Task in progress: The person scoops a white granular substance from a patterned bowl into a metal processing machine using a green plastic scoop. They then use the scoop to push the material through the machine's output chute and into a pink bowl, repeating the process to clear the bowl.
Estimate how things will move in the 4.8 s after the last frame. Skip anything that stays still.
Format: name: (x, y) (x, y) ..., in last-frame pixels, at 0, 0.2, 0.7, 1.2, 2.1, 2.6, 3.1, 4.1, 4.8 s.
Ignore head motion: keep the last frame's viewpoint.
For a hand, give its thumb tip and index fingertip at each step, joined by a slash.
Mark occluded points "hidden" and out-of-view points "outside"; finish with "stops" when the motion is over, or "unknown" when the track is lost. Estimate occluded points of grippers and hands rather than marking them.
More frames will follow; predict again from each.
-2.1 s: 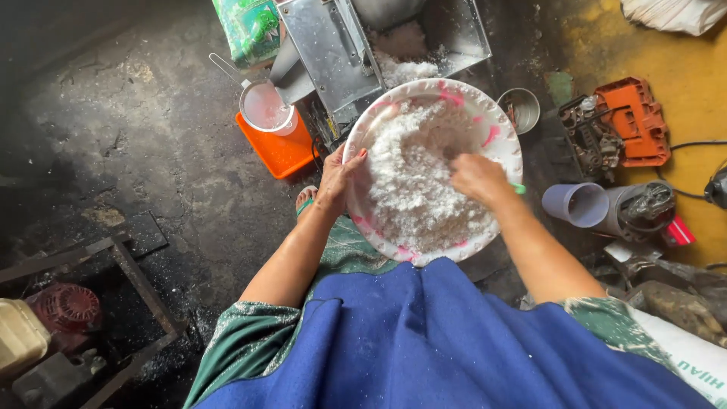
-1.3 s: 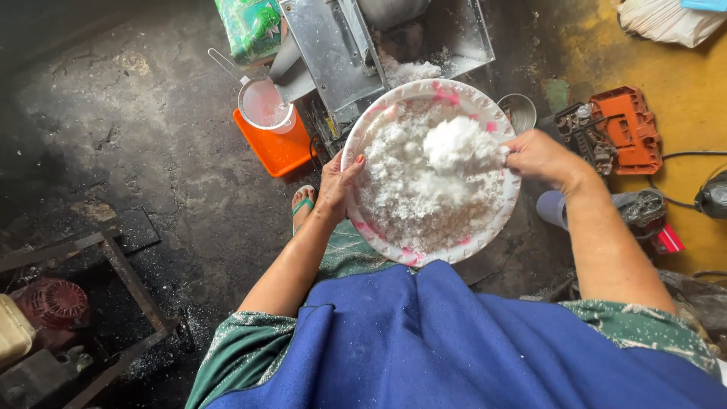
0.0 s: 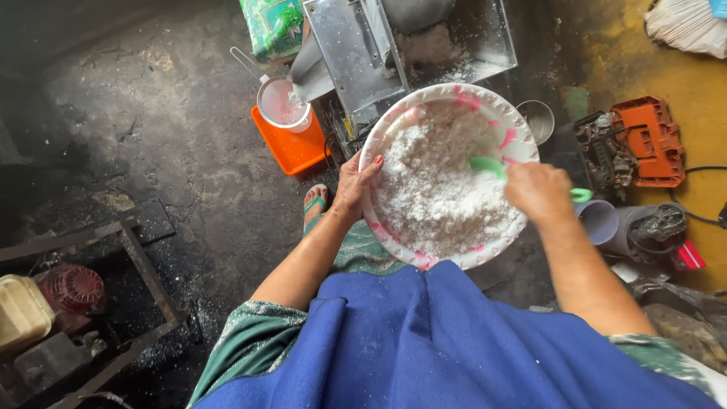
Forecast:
green plastic scoop: (507, 173) (501, 173) (486, 174) (489, 49) (483, 133) (480, 173) (476, 42) (466, 171) (467, 38)
right hand: (512, 180)/(511, 182) (449, 187)/(444, 186) (507, 187)/(495, 180) (495, 80)/(488, 37) (455, 188)/(448, 187) (497, 189)/(487, 186) (487, 76)/(479, 30) (483, 183)/(476, 174) (489, 78)/(477, 38)

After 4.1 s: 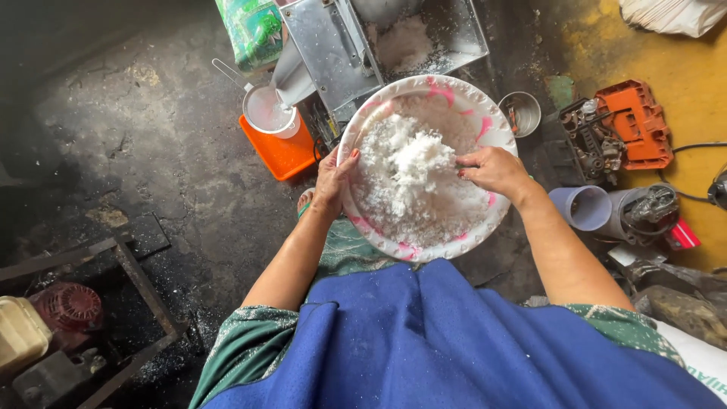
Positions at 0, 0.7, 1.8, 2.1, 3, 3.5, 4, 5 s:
green plastic scoop: (446, 162) (434, 31) (464, 165) (485, 94) (430, 142) (446, 145) (446, 108) (444, 24)
right hand: (464, 173)/(457, 165) (460, 69)/(445, 31) (480, 183)/(478, 174) (501, 121)/(492, 120) (451, 149)/(438, 155) (473, 156)/(461, 156) (434, 180)/(430, 179) (476, 65)/(455, 24)

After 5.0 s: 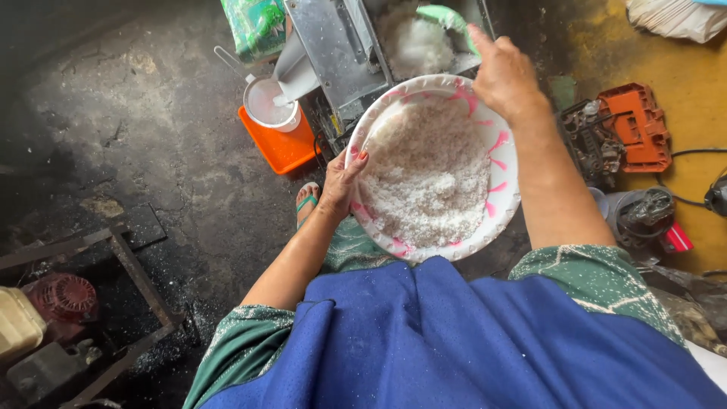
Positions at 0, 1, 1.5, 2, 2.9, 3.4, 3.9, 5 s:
green plastic scoop: (460, 25) (457, 125) (456, 167) (462, 19) (446, 47) (410, 187) (479, 150) (498, 80)
left hand: (367, 156)/(369, 143) (365, 158)/(359, 145) (365, 146)/(363, 136) (363, 153)/(370, 144) (370, 148)/(371, 137) (378, 133)/(377, 126) (372, 150)/(370, 138) (371, 146)/(367, 131)
right hand: (491, 68)/(471, 25) (436, 203)/(438, 208) (476, 189)/(467, 182) (481, 53)/(469, 19) (453, 45)/(460, 56) (434, 190)/(409, 193) (495, 164)/(484, 156) (515, 98)/(500, 96)

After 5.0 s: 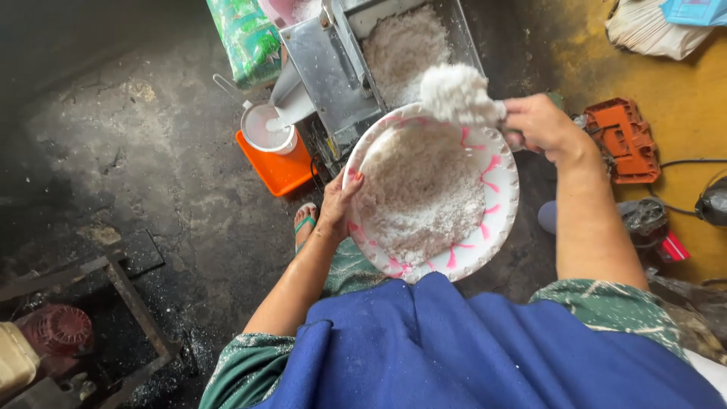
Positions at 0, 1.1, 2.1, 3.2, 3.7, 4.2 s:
green plastic scoop: (486, 107) hidden (446, 65) (436, 51) (443, 56) (447, 50)
right hand: (503, 123)/(489, 122) (439, 237)/(436, 238) (454, 98)/(451, 59) (456, 58)/(436, 41) (453, 53)/(458, 67) (477, 64)/(456, 60)

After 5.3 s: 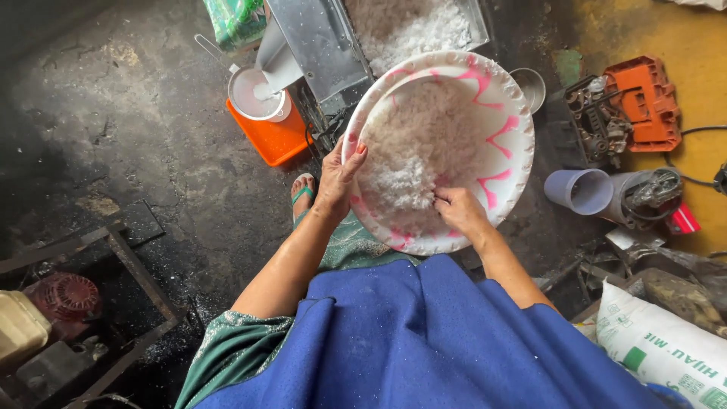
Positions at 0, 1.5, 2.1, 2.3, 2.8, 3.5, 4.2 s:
white bowl with pink pattern: (438, 152) (428, 165) (423, 167) (421, 173) (416, 177) (410, 174) (400, 169)
green plastic scoop: hidden (416, 31) (419, 0) (411, 32) (420, 10) (471, 126) (451, 227)
left hand: (366, 146)/(361, 128) (367, 143)/(363, 129) (368, 146)/(364, 131) (367, 148)/(364, 133) (363, 145)/(367, 130) (353, 136)/(362, 121) (349, 139)/(353, 126)
right hand: (436, 202)/(429, 200) (404, 22)/(416, 40) outside/(435, 12) (413, 23)/(419, 39) (456, 54)/(440, 32) (475, 150)/(476, 151) (456, 227)/(459, 230)

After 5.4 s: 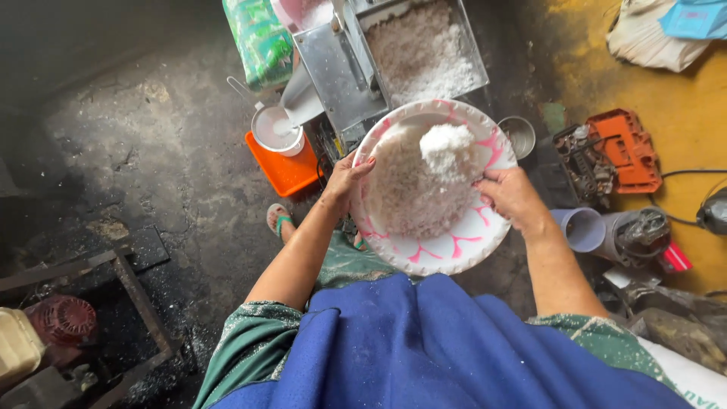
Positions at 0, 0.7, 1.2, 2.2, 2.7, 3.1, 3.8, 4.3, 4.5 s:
white bowl with pink pattern: (433, 187) (425, 186) (429, 187) (424, 186) (422, 189) (417, 188) (411, 185) (419, 185) (424, 186)
green plastic scoop: (468, 168) (411, 143) (424, 145) (434, 189) (460, 75) (428, 72) (422, 72) (420, 68) (437, 67)
left hand: (379, 157)/(375, 142) (365, 179)/(359, 163) (369, 168)/(366, 154) (359, 172)/(353, 158) (361, 169)/(355, 154) (363, 172)/(358, 160) (366, 171)/(364, 158) (375, 165)/(371, 153) (374, 168)/(371, 156)
right hand: (477, 186)/(473, 187) (425, 155)/(415, 148) (444, 162)/(436, 148) (444, 203)/(435, 203) (464, 98)/(460, 84) (435, 69)/(432, 73) (429, 72)/(430, 76) (431, 67)/(428, 71) (446, 67)/(441, 68)

